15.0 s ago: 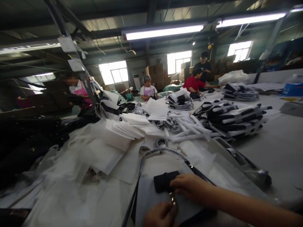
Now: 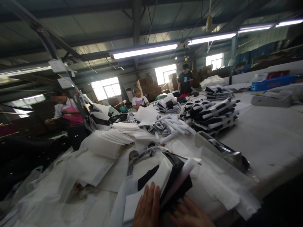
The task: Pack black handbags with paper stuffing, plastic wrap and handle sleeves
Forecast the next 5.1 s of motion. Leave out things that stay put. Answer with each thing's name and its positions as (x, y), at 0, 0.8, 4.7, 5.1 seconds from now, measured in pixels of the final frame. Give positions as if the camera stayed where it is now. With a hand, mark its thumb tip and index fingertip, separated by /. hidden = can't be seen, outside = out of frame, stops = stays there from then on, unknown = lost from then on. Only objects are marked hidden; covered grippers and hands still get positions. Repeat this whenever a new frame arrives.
black handbag with wrapped handle: (156, 183) (148, 181) (150, 189) (148, 189)
folded white foam pad: (151, 186) (141, 179) (153, 196) (152, 195)
white foam tube: (174, 185) (160, 174) hidden hidden
left hand: (150, 205)/(157, 189) (143, 195)/(145, 178) (159, 209)/(162, 201) (159, 207)/(162, 201)
right hand: (172, 213)/(164, 193) (198, 160)/(195, 163) unknown

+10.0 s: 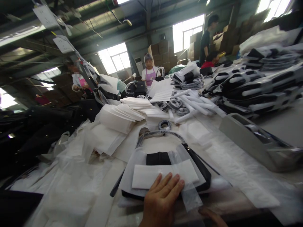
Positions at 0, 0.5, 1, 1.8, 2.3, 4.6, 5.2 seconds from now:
translucent white wrap strip: (186, 180) (185, 178) (184, 178) (184, 177) (182, 170) (185, 171) (182, 169)
left hand: (175, 194)/(184, 182) (179, 197)/(185, 184) (176, 195)/(184, 182) (175, 195)/(184, 183) (175, 194)/(183, 181) (180, 196)/(186, 186) (176, 195)/(181, 192)

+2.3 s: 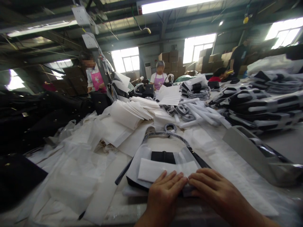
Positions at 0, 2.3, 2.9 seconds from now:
left hand: (181, 188)/(188, 179) (185, 191)/(190, 184) (182, 189)/(185, 188)
right hand: (193, 188)/(187, 181) (209, 219)/(195, 207) (193, 181)/(190, 185)

